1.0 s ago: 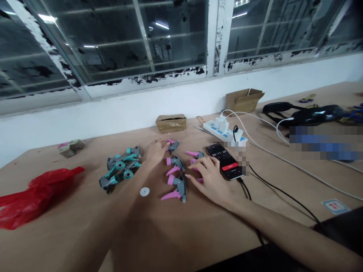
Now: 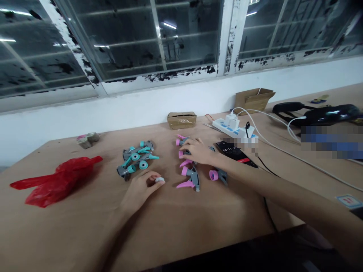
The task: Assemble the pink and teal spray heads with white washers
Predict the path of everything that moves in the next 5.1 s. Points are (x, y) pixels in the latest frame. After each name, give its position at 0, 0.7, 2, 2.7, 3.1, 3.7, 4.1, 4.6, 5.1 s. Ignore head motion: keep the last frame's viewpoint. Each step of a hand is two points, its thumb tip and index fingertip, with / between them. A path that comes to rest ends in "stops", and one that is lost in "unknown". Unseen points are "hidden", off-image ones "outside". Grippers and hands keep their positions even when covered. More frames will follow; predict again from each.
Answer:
pink and grey spray head: (187, 156) (190, 146) (206, 175) stops
white washer: (160, 179) (155, 175) (203, 172) (205, 172) stops
left hand: (163, 181)/(161, 180) (160, 177)/(157, 174) (201, 184)/(207, 176) (198, 186)/(208, 180) (199, 190)/(208, 182) (208, 197)/(207, 183) (201, 191)/(206, 185) (205, 192)/(207, 184) (199, 190)/(205, 183)
right hand: (181, 157)/(181, 152) (185, 147)/(184, 139) (200, 179)/(201, 173) (200, 180)/(203, 173) (200, 183)/(203, 173) (201, 183)/(201, 174) (199, 185)/(201, 177) (200, 183)/(203, 178) (201, 182)/(203, 173)

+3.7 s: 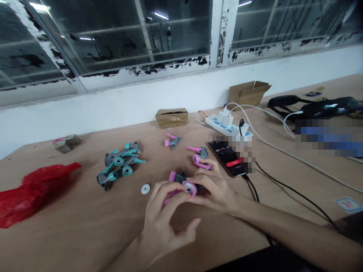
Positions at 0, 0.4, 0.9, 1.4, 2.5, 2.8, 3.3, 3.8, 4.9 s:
pink and grey spray head: (192, 189) (191, 192) (193, 193) (194, 191) (179, 163) (180, 129) (175, 142) (185, 146) (185, 146)
pink and grey spray head: (177, 178) (177, 178) (177, 178) (177, 178) (177, 178) (177, 178) (177, 178) (177, 178) (180, 187)
left hand: (194, 216)/(193, 198) (187, 207)/(192, 200) (191, 208)/(193, 199) (183, 208)/(190, 200) (165, 177)/(165, 168) (172, 183)/(172, 173) (154, 171)/(157, 170) (149, 196)/(146, 188) (145, 194)/(143, 196)
right hand: (187, 196)/(187, 186) (184, 200)/(187, 190) (186, 198)/(189, 191) (187, 196)/(188, 185) (179, 166)/(180, 154) (174, 135)/(180, 127) (166, 147)/(172, 140) (173, 187)/(175, 173) (173, 190)/(172, 179)

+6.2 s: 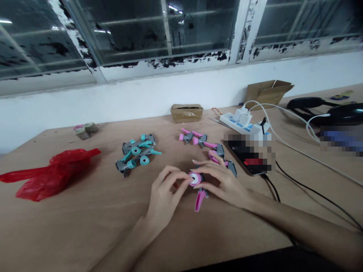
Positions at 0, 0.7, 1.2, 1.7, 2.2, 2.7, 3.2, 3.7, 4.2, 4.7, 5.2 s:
pink and grey spray head: (199, 186) (199, 185) (198, 184) (200, 181) (199, 181) (200, 158) (192, 134) (199, 128) stops
pink and grey spray head: (230, 168) (230, 168) (230, 168) (230, 168) (230, 168) (230, 168) (230, 168) (230, 168) (230, 168) (228, 191) (218, 180)
pink and grey spray head: (216, 150) (216, 150) (216, 150) (216, 150) (216, 150) (216, 150) (216, 150) (213, 152) (211, 160) (198, 159) (198, 159)
white washer: (193, 178) hidden hidden (197, 173) (195, 173) (196, 153) hidden hidden hidden hidden hidden
white washer: hidden (162, 175) (162, 175) (162, 175) (162, 175) (162, 175) (162, 175) (162, 175) (173, 172) (200, 184) (205, 182)
left hand: (189, 179)/(191, 180) (189, 180)/(190, 183) (191, 180)/(193, 181) (190, 182)/(194, 179) (193, 188)/(196, 182) (186, 179)/(186, 167) (164, 168)/(160, 171) (165, 182)/(160, 178) (176, 172)/(175, 171) (202, 185)/(199, 182) (204, 180)/(202, 178)
right hand: (197, 186)/(191, 175) (199, 184)/(191, 175) (200, 182)/(191, 173) (202, 180)/(195, 170) (200, 180)/(193, 170) (197, 159)/(193, 150) (188, 138)/(186, 131) (203, 161)/(204, 150) (207, 172)/(205, 160) (211, 181)/(210, 169) (210, 191)/(205, 177)

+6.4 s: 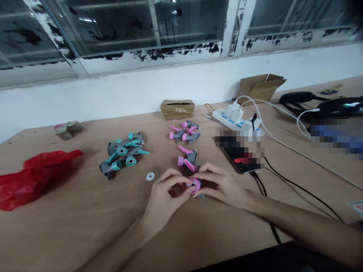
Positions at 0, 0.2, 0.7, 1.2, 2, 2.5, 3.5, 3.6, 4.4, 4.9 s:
pink and grey spray head: (198, 185) (197, 186) (196, 182) (195, 184) (195, 186) (195, 185) (190, 129) stops
pink and grey spray head: (187, 158) (187, 158) (187, 158) (187, 158) (187, 158) (187, 158) (186, 161) (185, 162) (193, 170) (192, 176)
white washer: (150, 176) (150, 176) (150, 176) (150, 176) (150, 176) (150, 176) (153, 176) (153, 176) (185, 170) (191, 179)
left hand: (192, 188)/(193, 186) (191, 189)/(194, 187) (188, 185)/(192, 186) (186, 188)/(190, 186) (190, 186)/(190, 188) (190, 187)/(193, 187) (150, 180)/(149, 178) (151, 179)/(150, 178) (182, 170)/(181, 170) (188, 181)/(189, 181)
right hand: (197, 194)/(190, 181) (197, 193)/(189, 181) (198, 189)/(189, 176) (196, 190)/(189, 180) (194, 193)/(190, 182) (194, 193)/(188, 182) (180, 164)/(180, 153) (182, 178)/(177, 157) (190, 189)/(190, 171) (189, 197)/(188, 177)

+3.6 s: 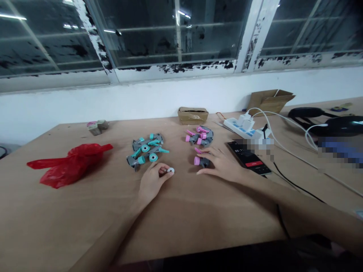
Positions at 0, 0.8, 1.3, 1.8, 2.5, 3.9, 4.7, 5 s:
pink and grey spray head: (202, 160) (210, 168) (208, 173) (209, 174) (209, 177) (208, 172) (204, 139) (204, 139)
teal and grey spray head: (155, 153) (155, 153) (155, 153) (155, 153) (155, 153) (155, 153) (165, 156) (205, 174)
white washer: (171, 171) (204, 166) (208, 175) (209, 176) hidden (207, 174) hidden hidden
left hand: (173, 172)/(170, 172) (203, 165)/(201, 165) (207, 175)/(207, 175) (206, 175)/(209, 176) (204, 182)/(205, 181) (201, 174)/(204, 173) (164, 159)/(162, 156) (203, 176)/(202, 170)
right hand: (200, 173)/(196, 155) (208, 182)/(208, 167) (208, 188)/(207, 172) (207, 188)/(207, 173) (206, 184)/(206, 176) (205, 185)/(204, 172) (200, 170)/(197, 162) (204, 181)/(200, 160)

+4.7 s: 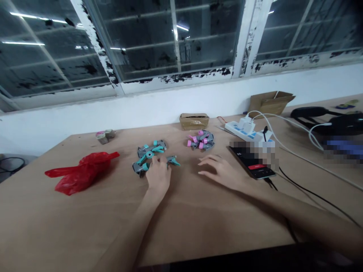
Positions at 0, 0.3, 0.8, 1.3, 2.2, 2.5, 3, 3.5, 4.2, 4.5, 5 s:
teal and grey spray head: (168, 161) (208, 177) (215, 177) (217, 176) (214, 175) (213, 176) (213, 176) (214, 177) (215, 180) (214, 181) (217, 172)
left hand: (168, 165)/(166, 162) (205, 179)/(204, 174) (211, 184)/(210, 178) (208, 183)/(211, 179) (201, 178)/(209, 176) (201, 177)/(208, 177) (202, 176)/(207, 179) (200, 177)/(207, 180) (207, 181)/(210, 183) (206, 180)/(209, 183) (201, 176)/(205, 182)
right hand: (202, 174)/(199, 166) (207, 185)/(201, 164) (212, 183)/(202, 170) (213, 185)/(204, 169) (211, 185)/(202, 169) (209, 185)/(201, 174) (209, 185)/(200, 175) (211, 187)/(201, 175) (212, 188)/(202, 181) (211, 188)/(200, 178) (214, 180)/(206, 172)

